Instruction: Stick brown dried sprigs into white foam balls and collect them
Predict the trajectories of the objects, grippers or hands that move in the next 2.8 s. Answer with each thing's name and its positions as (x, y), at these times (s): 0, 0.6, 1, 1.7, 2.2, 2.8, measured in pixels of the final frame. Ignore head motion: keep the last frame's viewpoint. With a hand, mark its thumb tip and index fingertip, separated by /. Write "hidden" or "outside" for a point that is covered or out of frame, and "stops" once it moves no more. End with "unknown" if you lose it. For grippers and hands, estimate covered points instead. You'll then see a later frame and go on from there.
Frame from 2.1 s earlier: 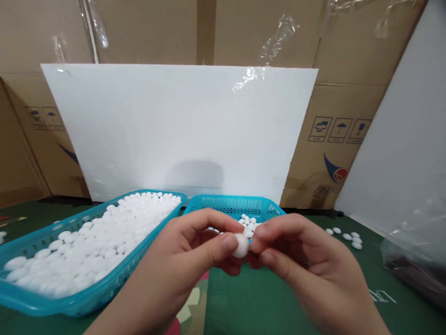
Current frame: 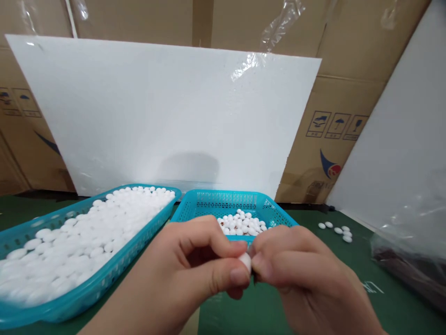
white foam ball: (244, 264) (244, 271) (244, 277) (236, 267) (240, 269) (236, 268)
small brown dried sprig: (254, 275) hidden hidden hidden (245, 263) (243, 269)
left hand: (255, 268)/(258, 286) (254, 278)/(251, 293) (251, 297)/(239, 291) unknown

